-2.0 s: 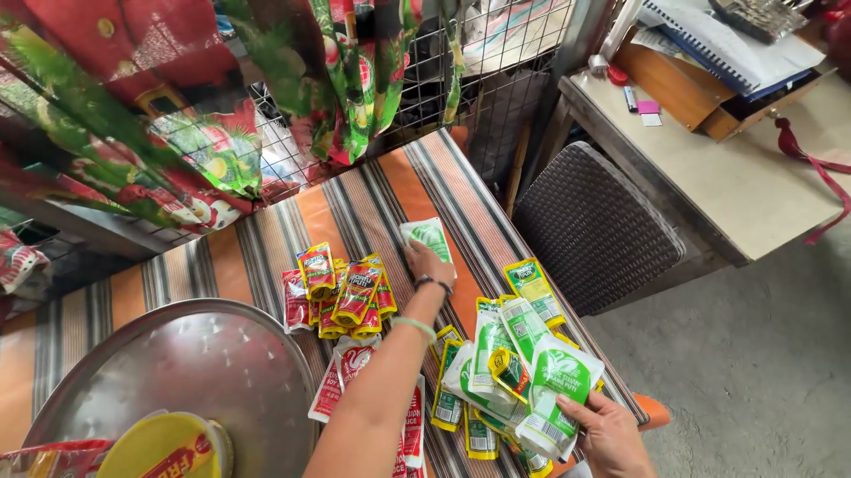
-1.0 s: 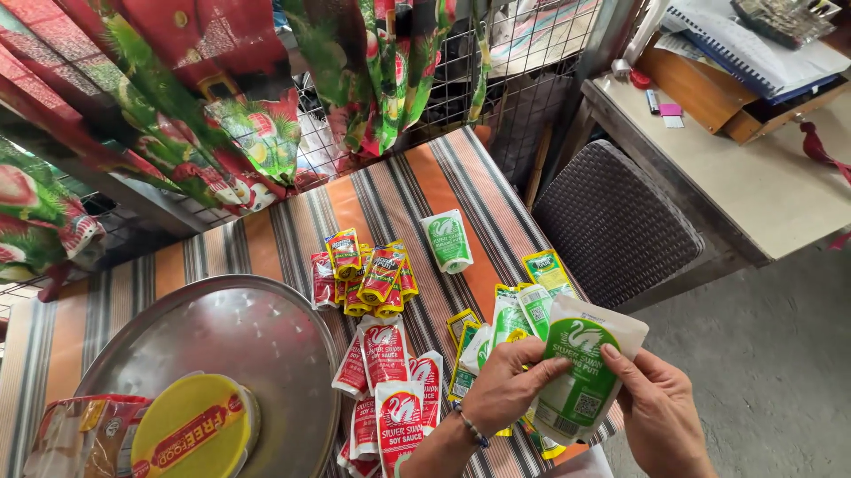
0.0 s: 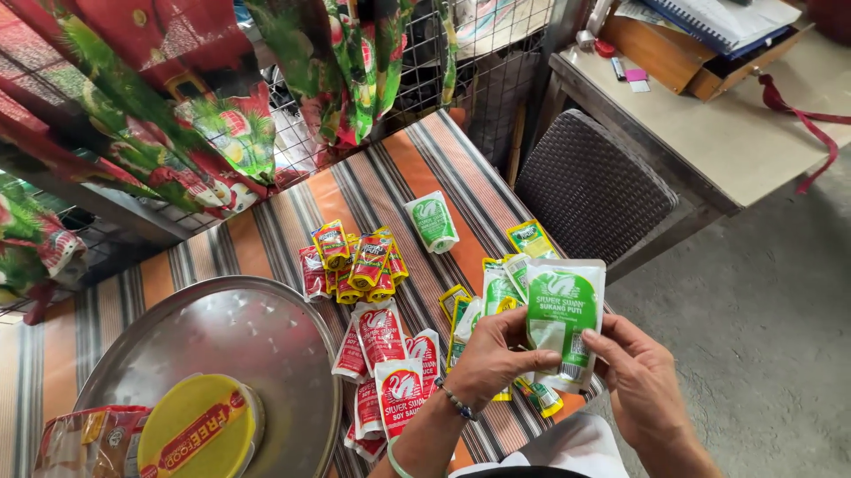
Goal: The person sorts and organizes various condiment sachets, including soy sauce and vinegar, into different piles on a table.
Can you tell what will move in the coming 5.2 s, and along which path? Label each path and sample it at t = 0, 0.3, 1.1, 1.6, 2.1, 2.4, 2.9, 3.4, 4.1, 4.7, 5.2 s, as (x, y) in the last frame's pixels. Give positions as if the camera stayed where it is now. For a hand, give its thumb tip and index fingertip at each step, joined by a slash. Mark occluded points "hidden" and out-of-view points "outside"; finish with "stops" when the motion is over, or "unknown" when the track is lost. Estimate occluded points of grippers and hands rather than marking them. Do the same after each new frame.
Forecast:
green and white vinegar pouch: (562, 323) (570, 325) (568, 316) (533, 286) (460, 204) (452, 205) (455, 212) stops
green and white vinegar pouch: (517, 272) (517, 272) (517, 272) (517, 272) (517, 272) (517, 272) (528, 276) (564, 277) (596, 311) (587, 318) (566, 327)
yellow and green sachet: (513, 297) (513, 297) (513, 297) (513, 297) (513, 297) (513, 297) (513, 297) (513, 297) (527, 328) (530, 367) (477, 393)
left hand: (557, 359)/(560, 323) (539, 321)/(555, 328) (573, 355)/(561, 305) (536, 327)/(528, 289) (470, 224)/(435, 200) (476, 235)/(468, 222) (522, 261)/(510, 261) (552, 324)/(536, 326) (528, 318)/(530, 301) (515, 385)/(514, 368) (487, 384)/(489, 361)
right hand: (593, 334)/(581, 320) (600, 332)/(587, 318) (599, 331)/(594, 319) (567, 321)/(560, 303) (568, 324)/(558, 312) (568, 327)/(558, 321) (561, 325)/(551, 322) (594, 288)/(574, 282) (605, 301)/(598, 298) (592, 308)/(585, 303) (573, 314)/(564, 311)

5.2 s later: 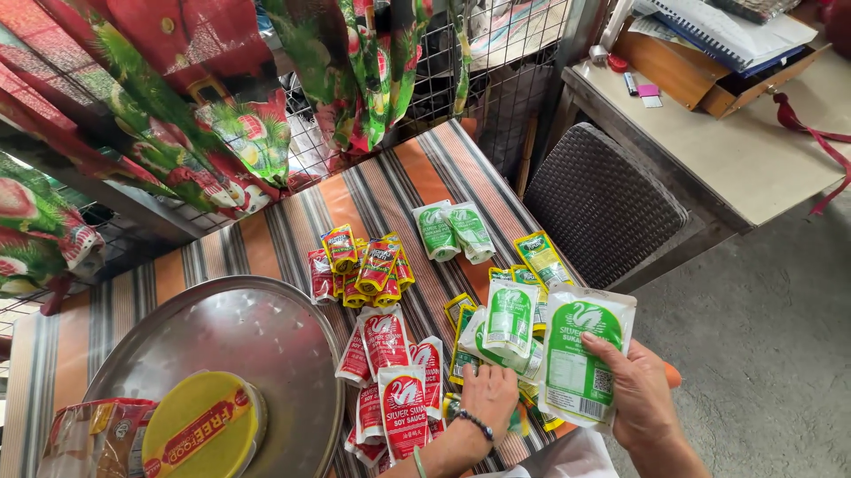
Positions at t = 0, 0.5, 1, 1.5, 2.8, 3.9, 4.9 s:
green and white vinegar pouch: (585, 356) (620, 344) (556, 324) (551, 327) (540, 318) (458, 229) (458, 229)
green and white vinegar pouch: (509, 319) (509, 319) (509, 319) (509, 319) (509, 319) (519, 308) (581, 339)
yellow and green sachet: (489, 414) (500, 431) stops
left hand: (499, 404)/(501, 381) (598, 352)/(585, 309) (585, 369)/(565, 287) (541, 367)/(577, 314) (543, 348)/(536, 303) (539, 342)/(498, 293) (583, 373)/(590, 326)
right hand: (591, 339)/(581, 335) (621, 330)/(620, 327) (622, 318)/(583, 319) (619, 318)/(619, 297) (599, 330)/(600, 311) (553, 351)/(549, 344) (618, 317)/(604, 309)

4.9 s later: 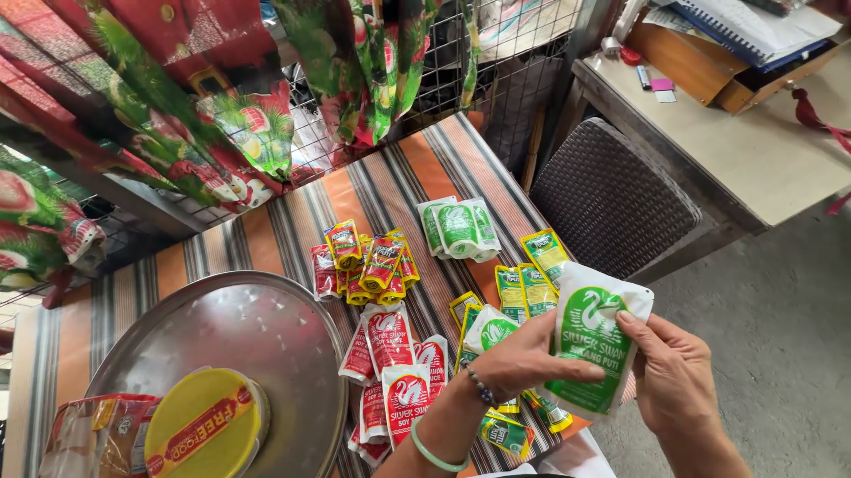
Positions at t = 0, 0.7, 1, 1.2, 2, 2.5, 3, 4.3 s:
green and white vinegar pouch: (594, 340) (612, 366) (617, 366) (615, 366) (563, 308) (470, 218) (466, 212) (451, 198)
green and white vinegar pouch: (493, 332) (493, 332) (493, 332) (493, 332) (493, 332) (493, 332) (524, 321) (590, 351)
left hand: (595, 375)/(603, 326) (596, 379)/(608, 344) (594, 367)/(610, 345) (593, 374)/(609, 347) (557, 331)/(555, 299) (472, 217)/(465, 212) (478, 222)/(468, 211) (476, 254)/(495, 243)
right hand: (631, 318)/(615, 309) (653, 325)/(634, 317) (663, 326)/(641, 317) (664, 325)/(640, 318) (617, 318)/(596, 312) (614, 334)/(598, 333) (524, 374)/(534, 325) (595, 388)/(596, 379)

